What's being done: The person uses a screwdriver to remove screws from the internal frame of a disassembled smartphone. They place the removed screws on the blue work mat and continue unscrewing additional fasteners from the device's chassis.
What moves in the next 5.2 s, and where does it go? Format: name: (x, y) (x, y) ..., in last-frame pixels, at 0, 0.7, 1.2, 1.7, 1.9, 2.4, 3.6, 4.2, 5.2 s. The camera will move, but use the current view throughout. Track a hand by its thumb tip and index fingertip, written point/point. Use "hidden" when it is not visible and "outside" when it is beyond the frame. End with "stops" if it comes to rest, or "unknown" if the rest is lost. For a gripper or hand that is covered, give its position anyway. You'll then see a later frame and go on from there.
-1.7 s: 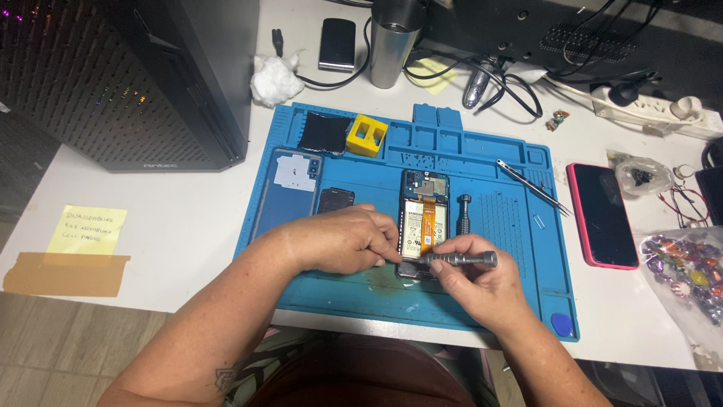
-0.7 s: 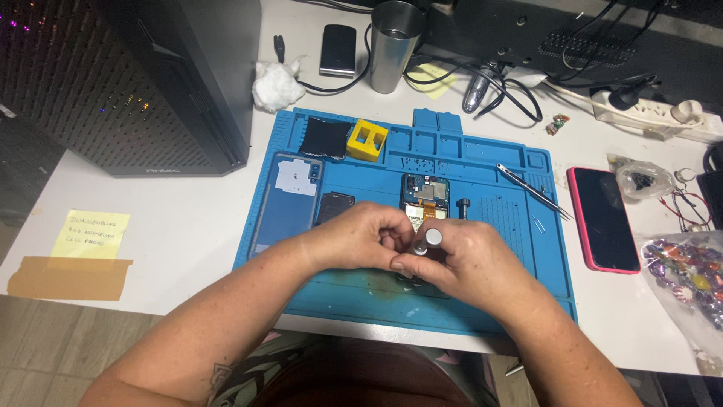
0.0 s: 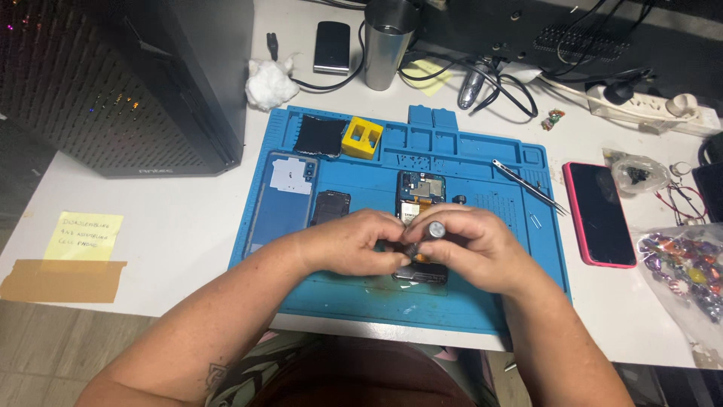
silver precision screwdriver: (427, 236) (430, 232) (421, 238) (417, 238) (417, 232) (421, 232) (484, 168) (483, 167) (445, 301)
left hand: (406, 261)/(413, 257) (414, 263)/(416, 250) (416, 265)/(420, 256) (412, 264)/(415, 256) (411, 260)/(411, 252) (413, 264)/(413, 252) (381, 271)/(397, 270) (385, 269)/(395, 267) (382, 288)/(399, 265)
right hand: (417, 248)/(416, 245) (402, 254)/(418, 235) (402, 258)/(421, 250) (402, 256)/(416, 245) (395, 256)/(422, 242) (398, 253)/(424, 243) (468, 160)/(469, 153) (471, 161)/(470, 155) (439, 308)/(435, 288)

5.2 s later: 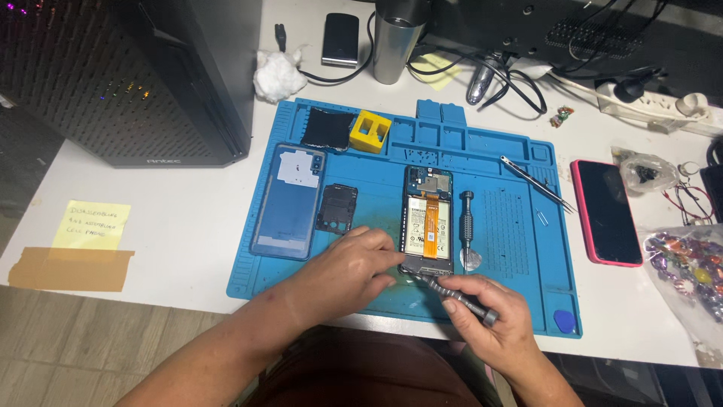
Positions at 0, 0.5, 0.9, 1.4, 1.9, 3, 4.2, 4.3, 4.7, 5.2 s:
silver precision screwdriver: (454, 296) (452, 297) (459, 300) (454, 297) (457, 298) (457, 294) (431, 240) (437, 247) (423, 247) (421, 239)
left hand: (391, 283)/(408, 260) (389, 283)/(408, 264) (390, 282)/(409, 263) (391, 284)/(409, 266) (393, 277)/(410, 271) (393, 277)/(409, 266) (416, 264)/(422, 259) (421, 264)/(427, 261) (424, 273)/(416, 267) (425, 268)/(421, 258)
right hand: (448, 303)/(444, 284) (445, 305)/(440, 285) (448, 304)/(443, 285) (446, 301)/(441, 285) (448, 302)/(442, 285) (445, 298)/(442, 281) (409, 256)/(418, 236) (423, 254)/(411, 237) (397, 269)/(424, 250) (403, 263)/(427, 248)

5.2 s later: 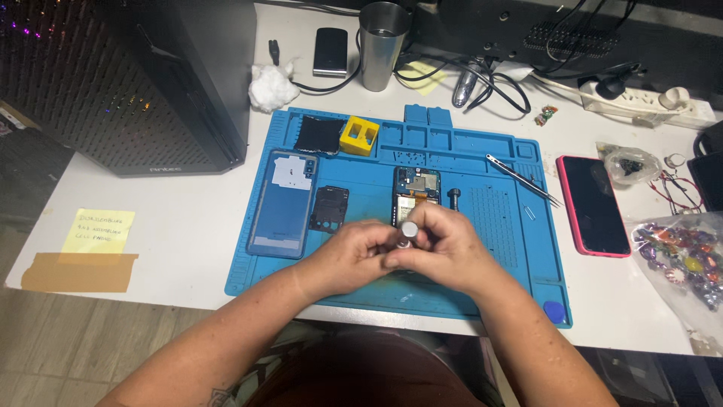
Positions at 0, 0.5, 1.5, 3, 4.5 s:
silver precision screwdriver: (406, 236) (408, 241) (511, 178) (493, 154) (461, 254)
left hand: (410, 264)/(407, 255) (407, 264)/(409, 257) (393, 278)/(401, 267) (393, 272)/(389, 275) (396, 274)/(403, 277)
right hand: (389, 260)/(411, 245) (390, 264)/(410, 245) (482, 171)/(478, 173) (478, 154)/(479, 149) (438, 258)/(437, 256)

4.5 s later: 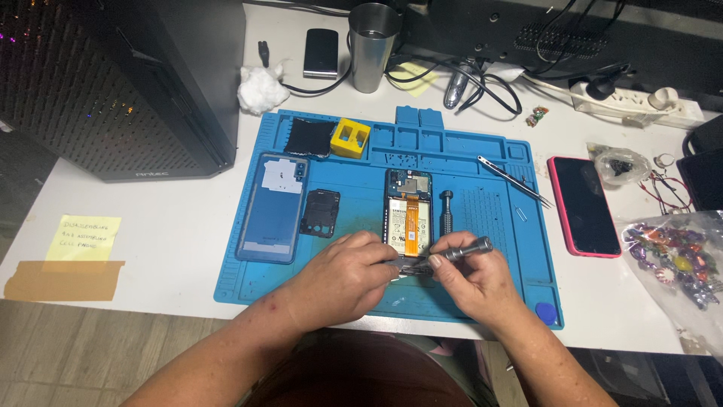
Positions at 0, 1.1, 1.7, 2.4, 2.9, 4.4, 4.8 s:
silver precision screwdriver: (452, 253) (435, 255) (420, 246) (425, 249) (425, 249) (430, 257) (420, 251)
left hand: (386, 274)/(393, 277) (390, 269)/(403, 269) (408, 271)/(410, 257) (416, 274)/(417, 257) (415, 272)/(422, 264) (415, 270)/(418, 268) (414, 270)/(414, 268)
right hand: (429, 258)/(428, 255) (409, 259)/(415, 255) (390, 252)/(421, 257) (404, 263)/(421, 252) (407, 262)/(410, 254) (409, 267)/(405, 257) (402, 270)/(411, 254)

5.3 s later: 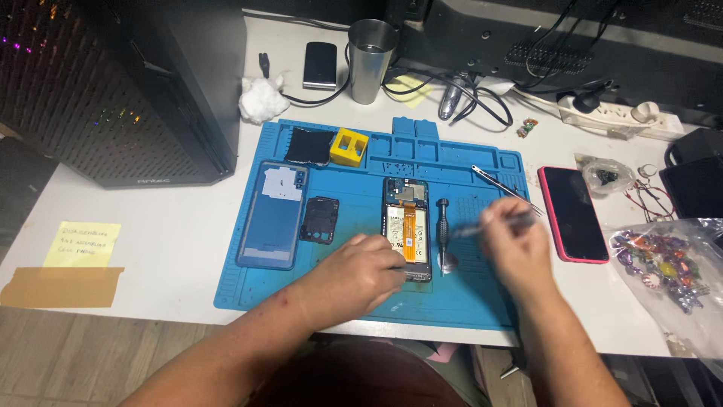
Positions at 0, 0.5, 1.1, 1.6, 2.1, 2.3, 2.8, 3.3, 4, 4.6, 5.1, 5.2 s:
silver precision screwdriver: (495, 225) (464, 167) (465, 171) (466, 246) (450, 253) (448, 253) (448, 252) (449, 255) (457, 257) stops
left hand: (400, 284)/(403, 283) (396, 279)/(398, 281) (393, 279)/(393, 285) (393, 278)/(400, 273) (392, 283)/(402, 277) (392, 284)/(402, 278) (395, 285)/(405, 278) (410, 290)/(415, 274) (412, 280)/(411, 278) (414, 278)/(414, 273) stops
right hand: (473, 217)/(476, 218) (453, 157)/(452, 158) (454, 163)/(452, 162) (468, 225)/(460, 237) (448, 236)/(444, 248) (446, 236)/(442, 247) (446, 235)/(443, 247) (451, 242)/(442, 247) (460, 248)/(449, 248) stops

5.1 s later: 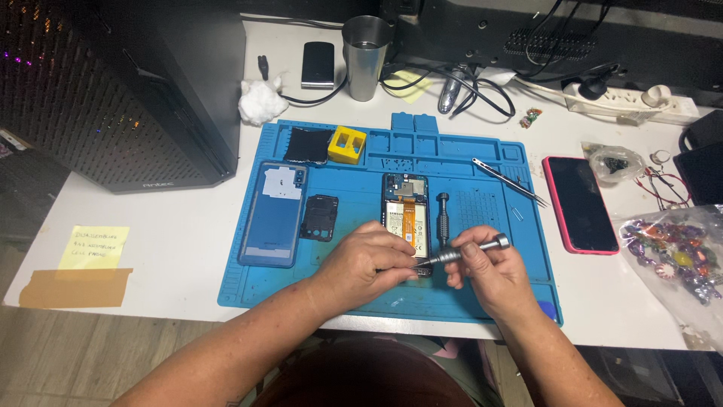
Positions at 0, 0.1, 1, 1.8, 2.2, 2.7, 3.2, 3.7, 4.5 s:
silver precision screwdriver: (464, 251) (464, 252) (460, 257) (475, 268) (463, 269) (460, 271) (440, 256) (444, 259) (436, 257)
left hand: (415, 273)/(416, 265) (415, 271)/(416, 265) (415, 270)/(415, 265) (390, 266)/(398, 252) (392, 268)/(401, 259) (392, 271)/(402, 265) (414, 267)/(421, 261) (422, 280)/(423, 266) (424, 273)/(426, 274)
right hand: (465, 244)/(454, 242) (466, 245)/(454, 243) (456, 260)/(451, 251) (467, 262)/(457, 259) (454, 265)/(445, 262) (448, 267)/(440, 263) (417, 261)/(418, 254) (401, 281)/(422, 255) (426, 269)/(415, 251)

